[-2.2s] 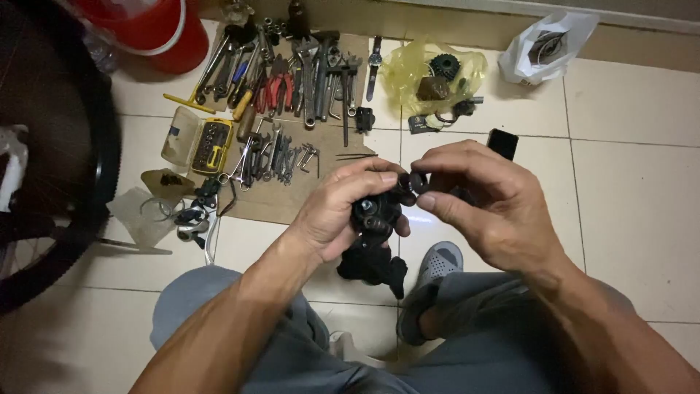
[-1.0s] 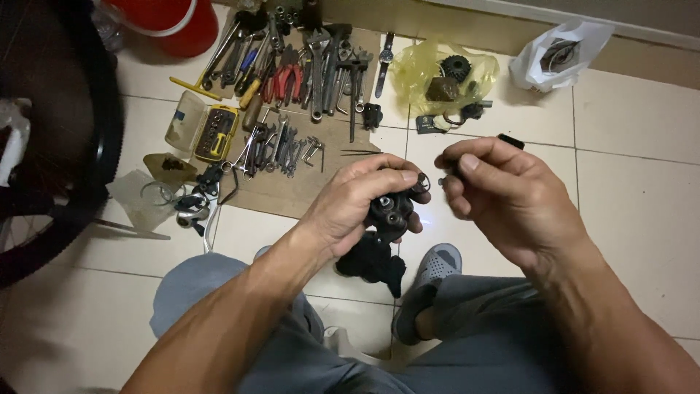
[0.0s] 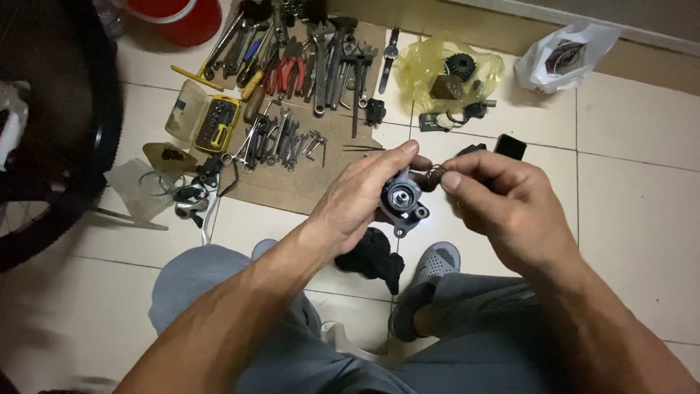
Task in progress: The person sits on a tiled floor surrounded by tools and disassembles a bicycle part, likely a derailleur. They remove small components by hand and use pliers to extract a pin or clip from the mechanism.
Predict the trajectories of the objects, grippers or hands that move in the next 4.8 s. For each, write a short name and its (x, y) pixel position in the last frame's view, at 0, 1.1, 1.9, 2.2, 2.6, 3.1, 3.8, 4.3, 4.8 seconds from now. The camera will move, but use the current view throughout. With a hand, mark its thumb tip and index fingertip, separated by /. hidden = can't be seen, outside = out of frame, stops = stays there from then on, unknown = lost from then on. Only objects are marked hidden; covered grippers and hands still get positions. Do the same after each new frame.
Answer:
dark metal brake caliper body: (402, 201) (407, 202) (406, 203) (408, 201) (409, 198) (407, 192) (405, 185) (409, 181) (409, 180)
small wire coil spring: (434, 174) (422, 193) (423, 194) (425, 189) hidden hidden hidden hidden hidden
left hand: (405, 148)/(429, 168) (413, 181)/(428, 160) (418, 178)/(423, 171) (415, 159)/(419, 162) (420, 158)/(415, 161) (419, 160)/(419, 153) (411, 184)/(420, 150) (416, 185)/(423, 140) (416, 181)/(426, 138)
right hand: (450, 186)/(440, 181) (435, 194)/(432, 192) (435, 197)/(430, 197) (446, 191)/(435, 194) (436, 195)/(425, 194) (434, 191)/(425, 192) (471, 184)/(449, 153) (456, 185)/(455, 149) (459, 186)/(450, 145)

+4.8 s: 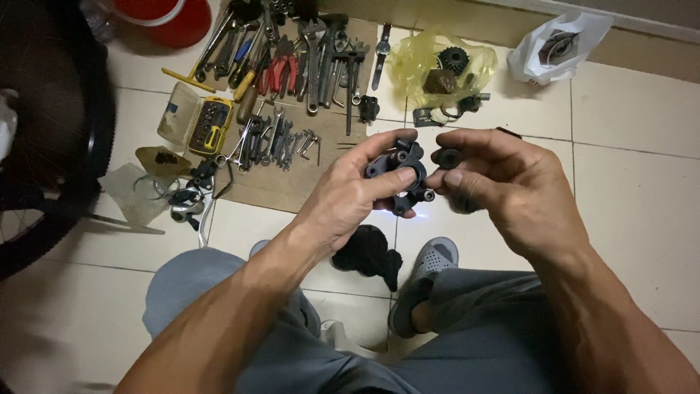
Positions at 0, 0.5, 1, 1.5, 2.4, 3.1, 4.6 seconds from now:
round black plastic cap: (448, 159) (433, 170) (433, 170) (441, 166) hidden hidden hidden
left hand: (408, 175)/(417, 133) (409, 175)/(420, 134) (409, 176)/(420, 135) (407, 175)/(418, 134) (411, 182)/(424, 140) (402, 192)/(414, 122) (414, 205)/(423, 126)
right hand: (451, 179)/(441, 139) (437, 189)/(426, 157) (435, 195)/(426, 160) (438, 189)/(437, 161) (429, 186)/(422, 179) (438, 173)/(434, 171) (439, 178)/(435, 169)

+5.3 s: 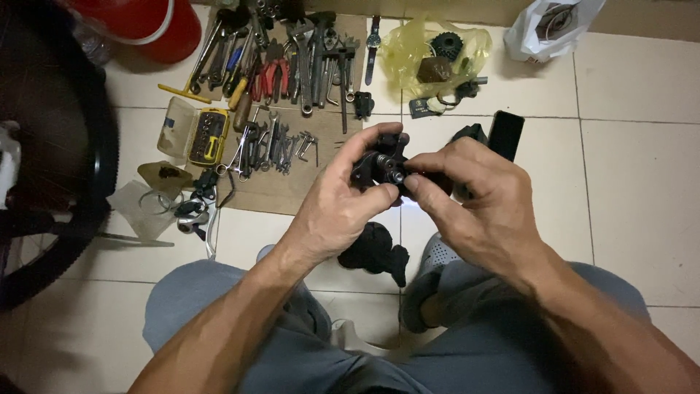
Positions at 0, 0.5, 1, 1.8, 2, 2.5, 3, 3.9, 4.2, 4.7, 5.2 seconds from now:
dark metal brake caliper body: (382, 167) (383, 168) (386, 168) (384, 170) (384, 171) (383, 175) (382, 178) (389, 179) (391, 181) (389, 181) (388, 174)
left hand: (390, 193)/(400, 128) (387, 199)/(393, 122) (389, 199)/(394, 128) (390, 186)/(394, 129) (392, 188)/(397, 134) (389, 194)/(395, 137) (383, 202)/(396, 142) (390, 198)/(398, 143) (379, 200)/(396, 146) (382, 185)/(393, 146) (390, 184)/(392, 134)
right hand: (415, 186)/(407, 166) (416, 178)/(410, 171) (417, 181)/(412, 172) (416, 188)/(408, 175) (415, 192)/(407, 179) (405, 196)/(403, 186) (407, 194)/(401, 187) (419, 188)/(410, 180) (424, 184)/(406, 179) (419, 183)/(405, 175) (416, 179)/(408, 180)

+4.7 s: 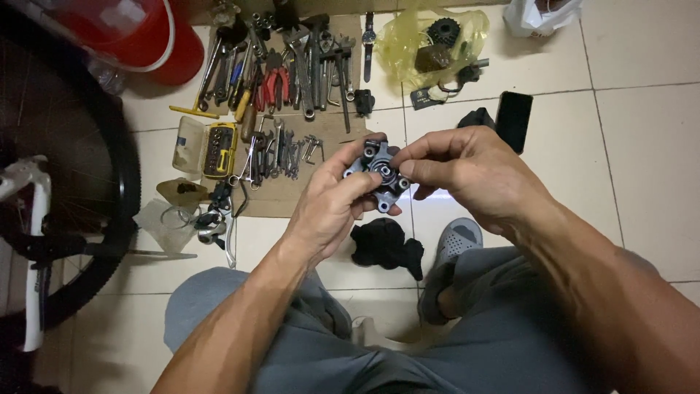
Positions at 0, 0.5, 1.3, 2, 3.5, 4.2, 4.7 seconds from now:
dark metal brake caliper body: (381, 174) (377, 167) (370, 161) (369, 168) (374, 166) (369, 165) (366, 165)
small wire coil spring: (384, 172) (384, 168) (379, 160) (380, 169) (377, 163) (373, 162) (370, 161)
left hand: (372, 179)/(383, 139) (378, 176)/(379, 127) (375, 173)/(369, 118) (372, 184)/(374, 124) (365, 182)/(377, 126) (366, 170)/(372, 127) (366, 172)/(370, 127)
right hand: (409, 173)/(395, 166) (405, 169)/(398, 171) (406, 166)/(401, 165) (401, 173)/(394, 171) (415, 165)/(404, 142) (413, 163)/(405, 128) (414, 164)/(403, 129)

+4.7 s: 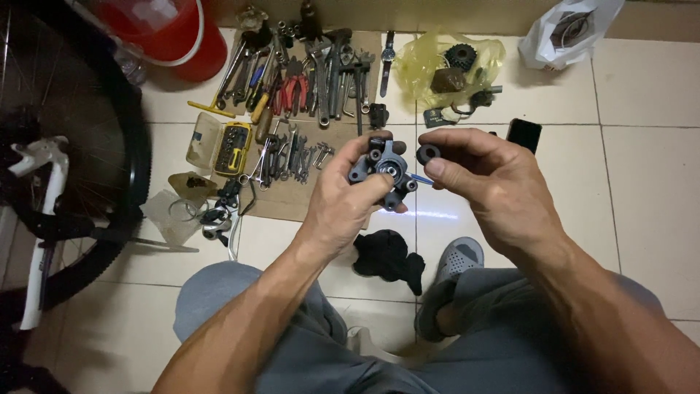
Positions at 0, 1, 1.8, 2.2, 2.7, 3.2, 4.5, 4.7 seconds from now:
dark metal brake caliper body: (385, 172) (378, 167) (275, 174) (268, 184) (281, 188) (290, 176) (361, 162) (362, 162)
round black plastic cap: (428, 154) (442, 138) (383, 186) (378, 190) (372, 195) hidden hidden hidden
small wire coil spring: (389, 169) (383, 161) (277, 171) (282, 171) (288, 170) (294, 170) hidden hidden
black caliper lever arm: hidden hidden (376, 201) (369, 203) (382, 204) (366, 164) (410, 151) (407, 153)
left hand: (386, 179)/(391, 137) (380, 171)/(379, 127) (271, 180)/(271, 140) (265, 188)/(266, 150) (280, 200)/(281, 157) (284, 180)/(290, 141) (359, 164)/(374, 127) (358, 163)/(372, 127)
right hand: (432, 174)/(424, 141) (447, 155)/(439, 127) (383, 189)/(383, 183) (371, 199)/(370, 190) (381, 210)/(387, 204) (374, 162)/(371, 163) (428, 156)/(416, 154) (428, 154)/(415, 158)

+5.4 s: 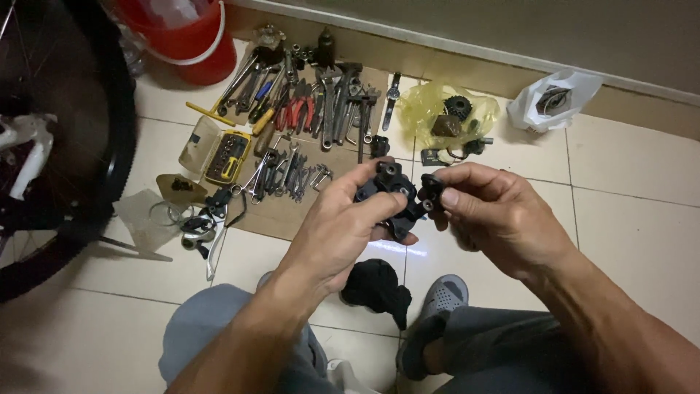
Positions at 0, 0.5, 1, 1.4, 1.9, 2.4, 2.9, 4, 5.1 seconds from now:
dark metal brake caliper body: (393, 200) (396, 202) (403, 207) (404, 213) (404, 217) (405, 208) (402, 197) (400, 197) (383, 209)
black caliper lever arm: (431, 194) (430, 197) (433, 193) (432, 195) (430, 201) (432, 204) (432, 206) (420, 210) (401, 220)
left hand: (397, 198)/(410, 168) (403, 202)/(418, 176) (410, 200)/(420, 189) (410, 199)/(417, 198) (407, 202)/(419, 207) (407, 204)/(415, 179) (419, 204)/(411, 153) (407, 215)/(411, 165) (390, 224)/(388, 182)
right hand: (445, 195)/(433, 185) (445, 194)/(430, 186) (447, 193)/(428, 188) (447, 196)/(430, 191) (443, 205)/(425, 192) (447, 210)/(433, 197) (446, 211)/(431, 192) (434, 217)/(421, 185) (416, 225)/(403, 209)

